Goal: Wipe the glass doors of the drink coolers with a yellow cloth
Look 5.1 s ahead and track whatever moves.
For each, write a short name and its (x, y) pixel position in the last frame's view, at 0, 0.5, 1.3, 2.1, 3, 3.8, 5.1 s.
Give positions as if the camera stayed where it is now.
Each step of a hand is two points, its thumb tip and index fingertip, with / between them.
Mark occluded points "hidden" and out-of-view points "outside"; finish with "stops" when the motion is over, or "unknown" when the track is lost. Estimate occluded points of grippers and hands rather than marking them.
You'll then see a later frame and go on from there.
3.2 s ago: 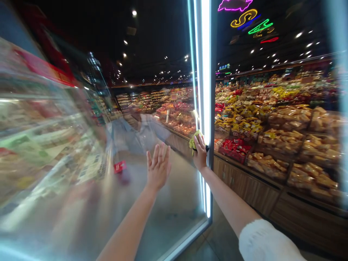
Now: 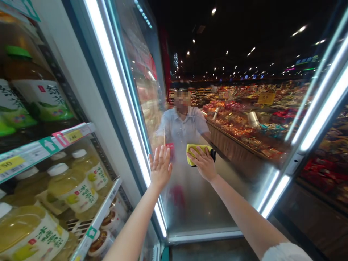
yellow cloth with black backing: (200, 155) (187, 155) (166, 160) (161, 168) (192, 170) (223, 159) (259, 155)
left hand: (170, 163)/(169, 149) (161, 167)/(159, 153) (151, 174)/(146, 160) (146, 183)/(142, 168) (167, 180)/(165, 164) (189, 172)/(195, 159) (228, 172)/(235, 159)
right hand: (197, 159)/(185, 153) (183, 159)/(172, 154) (159, 166)/(149, 162) (153, 176)/(144, 170) (187, 173)/(178, 167) (216, 165)/(212, 155) (254, 162)/(247, 153)

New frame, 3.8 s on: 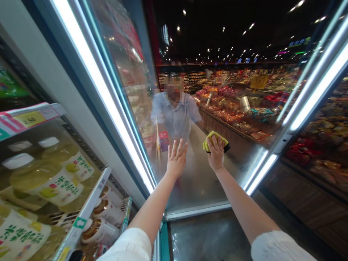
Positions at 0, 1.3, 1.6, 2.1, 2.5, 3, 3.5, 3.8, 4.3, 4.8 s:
yellow cloth with black backing: (215, 142) (250, 136) (248, 143) (262, 138) (265, 139) (267, 137) (265, 147) (265, 147) (257, 149) (247, 157)
left hand: (182, 157)/(187, 144) (221, 155)/(227, 142) (227, 156)/(233, 144) (235, 155)/(242, 143) (236, 155)/(244, 144) (238, 156)/(246, 145) (240, 156)/(247, 147) (240, 156)/(248, 148) (237, 160)/(244, 153) (226, 166)/(234, 161)
right hand: (209, 149)/(205, 139) (245, 144)/(239, 135) (246, 149)/(238, 141) (260, 146)/(255, 135) (262, 147)/(267, 133) (264, 143)/(272, 133) (263, 151)/(270, 143) (262, 151)/(271, 144) (255, 154)/(259, 147) (243, 159)/(243, 154)

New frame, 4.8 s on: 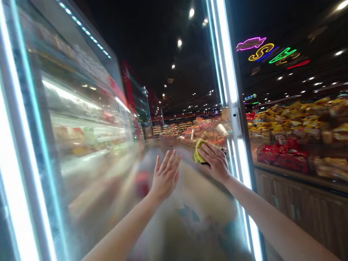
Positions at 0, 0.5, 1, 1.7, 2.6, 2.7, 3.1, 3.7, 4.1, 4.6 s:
yellow cloth with black backing: (205, 152) (194, 155) (181, 152) (143, 158) (110, 169) (108, 184) (89, 186) (76, 187) (61, 199) (54, 210)
left hand: (178, 171)/(181, 156) (158, 174)/(162, 160) (142, 181)/(142, 164) (114, 179)/(112, 161) (80, 197)/(77, 176) (75, 201)/(72, 180) (56, 214)/(52, 191) (36, 227)/(33, 204) (28, 231)/(23, 208) (6, 243)/(5, 217)
right hand: (204, 159)/(197, 148) (191, 159)/(181, 152) (178, 160)/(168, 149) (141, 167)/(124, 161) (105, 181)/(89, 169) (105, 192)/(83, 188) (83, 194)/(62, 191) (64, 199)/(48, 197) (49, 208)/(31, 208) (37, 224)/(24, 225)

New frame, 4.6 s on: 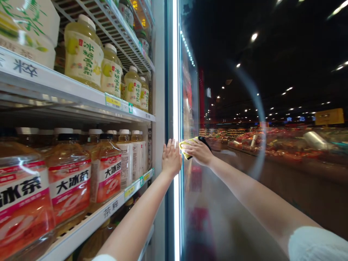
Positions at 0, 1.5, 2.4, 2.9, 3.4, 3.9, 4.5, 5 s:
yellow cloth with black backing: (192, 147) (238, 144) (278, 146) (295, 143) (334, 149) outside outside outside
left hand: (179, 154)/(178, 141) (214, 156)/(213, 142) (250, 160)/(250, 143) (256, 161)/(256, 144) (279, 167)/(280, 148) (299, 175)/(306, 155) (322, 173)/(332, 155) (332, 178)/outside
right hand: (187, 151)/(181, 150) (235, 152)/(224, 142) (273, 156)/(262, 141) (289, 154)/(278, 140) (321, 159)/(316, 142) outside/(345, 143) outside outside

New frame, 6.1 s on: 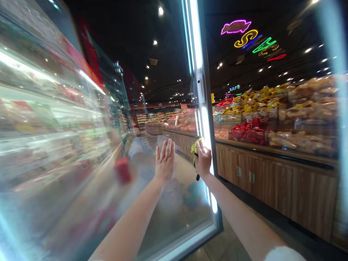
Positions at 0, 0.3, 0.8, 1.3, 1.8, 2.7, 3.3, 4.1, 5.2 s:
yellow cloth with black backing: (197, 149) (190, 155) (191, 155) (211, 135) (208, 123) (209, 147) (194, 148) (180, 165) (146, 164)
left hand: (173, 159)/(174, 142) (169, 160)/(168, 143) (173, 161)/(173, 144) (190, 157)/(193, 140) (199, 153)/(199, 137) (188, 160)/(190, 143) (170, 169)/(173, 152) (144, 181)/(141, 163) (103, 198)/(92, 178)
right hand: (198, 154)/(196, 139) (191, 159)/(180, 151) (188, 160)/(178, 156) (210, 140)/(200, 131) (212, 133)/(207, 119) (204, 150)/(196, 140) (195, 156)/(189, 144) (176, 171)/(167, 161) (139, 176)/(129, 163)

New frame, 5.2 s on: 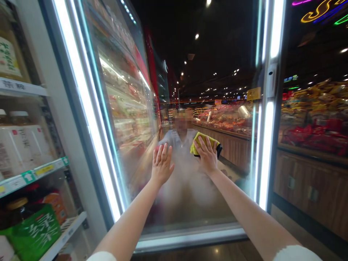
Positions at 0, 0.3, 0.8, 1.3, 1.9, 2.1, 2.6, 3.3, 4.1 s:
yellow cloth with black backing: (206, 146) (196, 161) (187, 162) (178, 164) (167, 151) (156, 164) (147, 168) (137, 151) (126, 178)
left hand: (174, 164)/(171, 147) (166, 166)/(162, 149) (156, 170)/(153, 153) (149, 174)/(146, 157) (140, 179)/(139, 162) (136, 182)/(134, 164) (128, 187)/(125, 169) (121, 188)/(119, 171) (111, 195)/(106, 177)
right hand: (199, 155)/(193, 142) (192, 168)/(182, 159) (183, 167)/(173, 160) (173, 169)/(163, 163) (163, 159)/(154, 150) (152, 170)/(141, 164) (142, 174)/(131, 169) (131, 158)/(121, 151) (120, 185)/(108, 183)

